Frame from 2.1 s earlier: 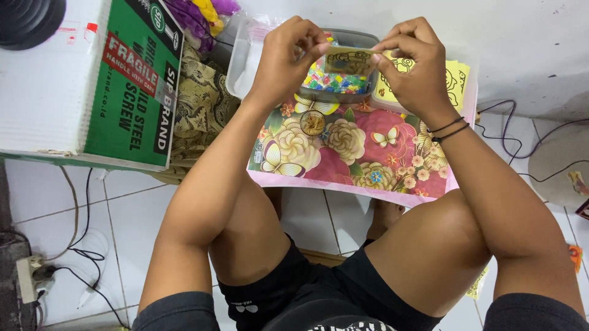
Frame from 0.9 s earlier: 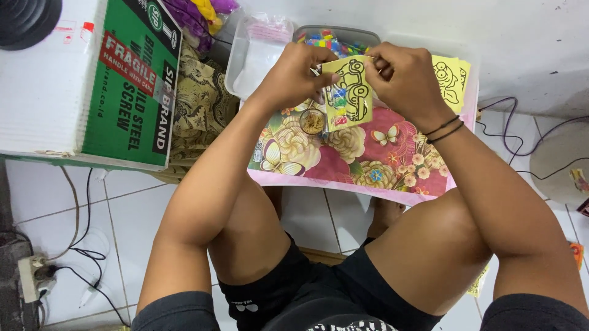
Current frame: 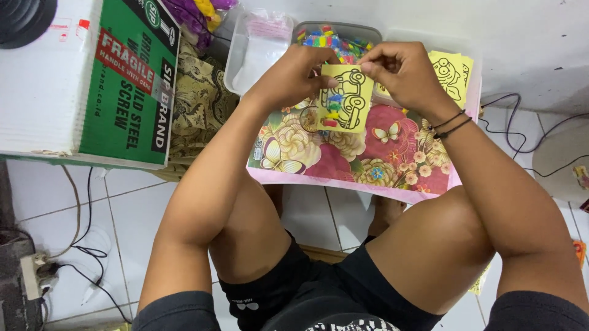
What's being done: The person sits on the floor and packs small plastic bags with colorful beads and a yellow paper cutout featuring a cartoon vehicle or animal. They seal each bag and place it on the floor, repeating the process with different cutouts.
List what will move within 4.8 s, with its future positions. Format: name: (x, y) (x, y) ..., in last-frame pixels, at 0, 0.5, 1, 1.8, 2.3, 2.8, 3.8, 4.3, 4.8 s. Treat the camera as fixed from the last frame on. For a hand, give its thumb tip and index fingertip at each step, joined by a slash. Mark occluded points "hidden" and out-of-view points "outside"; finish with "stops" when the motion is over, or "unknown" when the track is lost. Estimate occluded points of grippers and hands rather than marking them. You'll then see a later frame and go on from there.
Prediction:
bagged yellow car card with colorful beads: (345, 97) (346, 97) (347, 95) (356, 71) (370, 61) (399, 74) (488, 107) (497, 164) (504, 208)
left hand: (333, 88)/(334, 73) (329, 85)/(322, 84) (328, 80)/(330, 66) (331, 69)/(326, 72) (333, 83)/(323, 93) (330, 118)/(317, 116) (328, 139)/(317, 131) (302, 146)/(300, 133) (260, 133)/(259, 118)
right hand: (362, 69)/(360, 67) (367, 61)/(364, 66) (373, 78)/(363, 51) (376, 66)/(372, 37) (391, 56)/(389, 32) (424, 70)/(417, 46) (522, 96)/(521, 107) unknown

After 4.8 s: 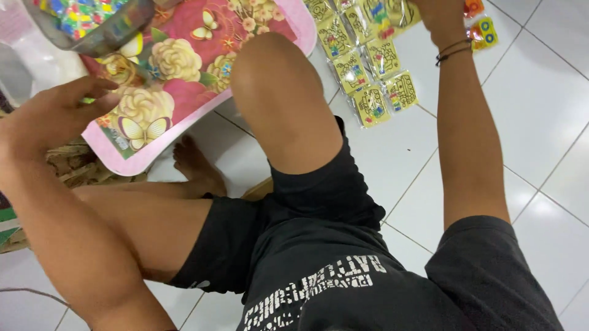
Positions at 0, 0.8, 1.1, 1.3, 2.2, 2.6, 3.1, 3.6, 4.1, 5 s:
bagged yellow car card with colorful beads: (390, 15) (386, 59) (361, 37) (350, 34) (345, 30) (344, 33) (325, 46) (325, 46) hidden hidden
left hand: (112, 102)/(108, 90) (144, 106)/(141, 99) (132, 110)/(123, 105) (131, 107)/(124, 105) (148, 102)/(140, 96) (146, 105)/(137, 101) (149, 111)/(148, 101) (159, 122)/(158, 110) (135, 72)/(138, 74) (134, 67)/(120, 67)
right hand: outside (398, 65)/(398, 49) (375, 43)/(374, 27) (370, 39)/(365, 26) (344, 50)/(338, 36) (344, 54)/(337, 37) (345, 44)/(335, 26) outside (204, 47)/(205, 39) (247, 102)/(251, 91)

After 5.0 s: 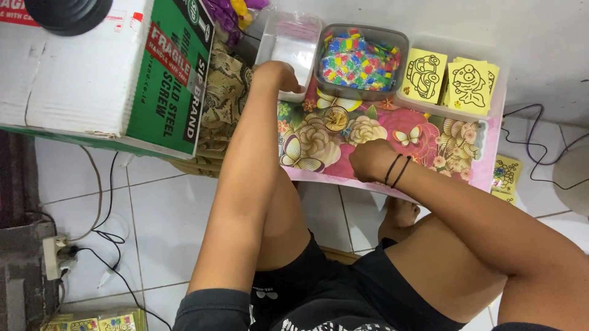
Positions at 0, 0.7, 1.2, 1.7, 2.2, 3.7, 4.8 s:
clear plastic bag: hidden (369, 55) (397, 75) (388, 79) (375, 89) (382, 77) (380, 81)
left hand: (300, 90)/(288, 81) (355, 110)/(354, 81) (363, 159)/(352, 129) (348, 137)/(342, 124) (364, 115)/(374, 69) (343, 105)/(353, 78) (338, 104)/(351, 78)
right hand: (361, 174)/(368, 167) (382, 102)/(366, 112) (405, 74)/(402, 72) (405, 79)/(403, 75) (392, 87)/(397, 79) (465, 41)/(429, 72) (465, 95)/(469, 92)

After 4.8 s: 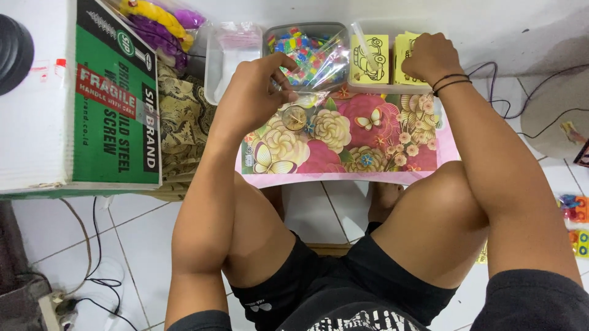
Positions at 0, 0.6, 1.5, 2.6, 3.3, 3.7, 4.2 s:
clear plastic bag: (324, 69) (311, 73) (305, 85) (309, 73) (314, 71) (323, 66) (310, 90)
yellow fish card: (411, 58) (390, 25) (378, 12) (342, 44) (339, 42) (326, 65) (306, 92)
left hand: (288, 98)/(295, 70) (282, 98)/(290, 75) (277, 99)/(284, 72) (292, 97)/(291, 71) (289, 82)/(284, 69) stops
right hand: (418, 68)/(422, 64) (419, 16)/(400, 8) (410, 23)/outside (371, 43)/(375, 7) (369, 41)/(373, 6) (360, 53)/(361, 30) (347, 75)/(343, 71)

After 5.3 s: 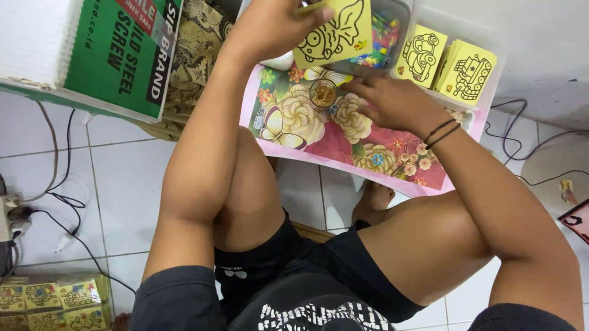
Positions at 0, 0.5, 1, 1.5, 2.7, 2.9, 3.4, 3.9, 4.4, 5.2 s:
clear plastic bag: (339, 32) (342, 37) (342, 38) (342, 41) (355, 70) (358, 77) (371, 59) (369, 55) stops
yellow fish card: (333, 33) (337, 38) (338, 39) (338, 42) (349, 71) (351, 78) (364, 64) (363, 59) (367, 56) (368, 59)
small wooden stick: hidden hidden (338, 87) (351, 79) (409, 53) (395, 71) hidden hidden hidden hidden
left hand: (324, 14)/(314, 4) (335, 25)/(332, 6) (336, 27)/(332, 7) (338, 28)/(335, 9) (336, 61)/(345, 39) (338, 66)/(344, 50) (339, 61)/(348, 42) (340, 56)/(348, 39) (338, 52)/(348, 35) (341, 57)/(355, 31)
right hand: (363, 107)/(345, 87) (346, 103)/(340, 92) (353, 91)/(345, 90) (361, 80)/(355, 76) (417, 65)/(414, 54) (406, 75)/(402, 66) (452, 45)/(408, 41) (468, 42)/(440, 4) (418, 81)/(418, 17) (445, 40)/(410, 28)

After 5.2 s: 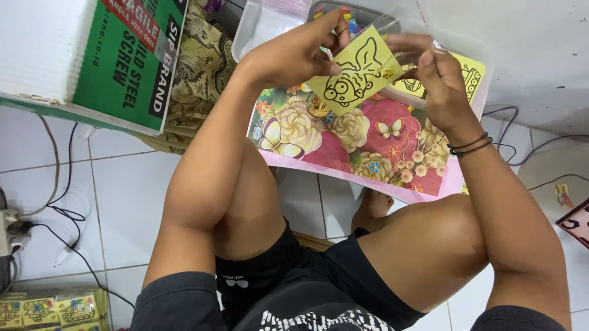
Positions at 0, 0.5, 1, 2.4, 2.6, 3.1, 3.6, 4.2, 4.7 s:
clear plastic bag: (359, 66) (360, 66) (346, 28) (357, 52) (354, 52) (350, 61) (350, 69) (354, 85) (354, 91)
yellow fish card: (354, 71) (354, 72) (345, 31) (352, 55) (348, 56) (345, 65) (342, 73) (345, 88) (345, 94)
small packet of colorful beads: hidden hidden hidden hidden hidden (421, 40) (435, 44) (397, 63) (379, 81)
left hand: (329, 70)/(340, 46) (328, 67)/(336, 47) (322, 24)/(310, 26) (330, 47)/(347, 16) (323, 49)/(343, 18) (324, 59)/(344, 30) (324, 63)/(345, 36) (324, 74)/(351, 51) (325, 79)/(348, 67)
right hand: (423, 51)/(391, 42) (426, 51)/(406, 27) (401, 66)/(399, 39) (367, 81)/(369, 82) (367, 79)/(367, 79) (417, 50)/(433, 34) (449, 33)/(443, 30) (414, 69)/(422, 33) (387, 86)/(399, 76)

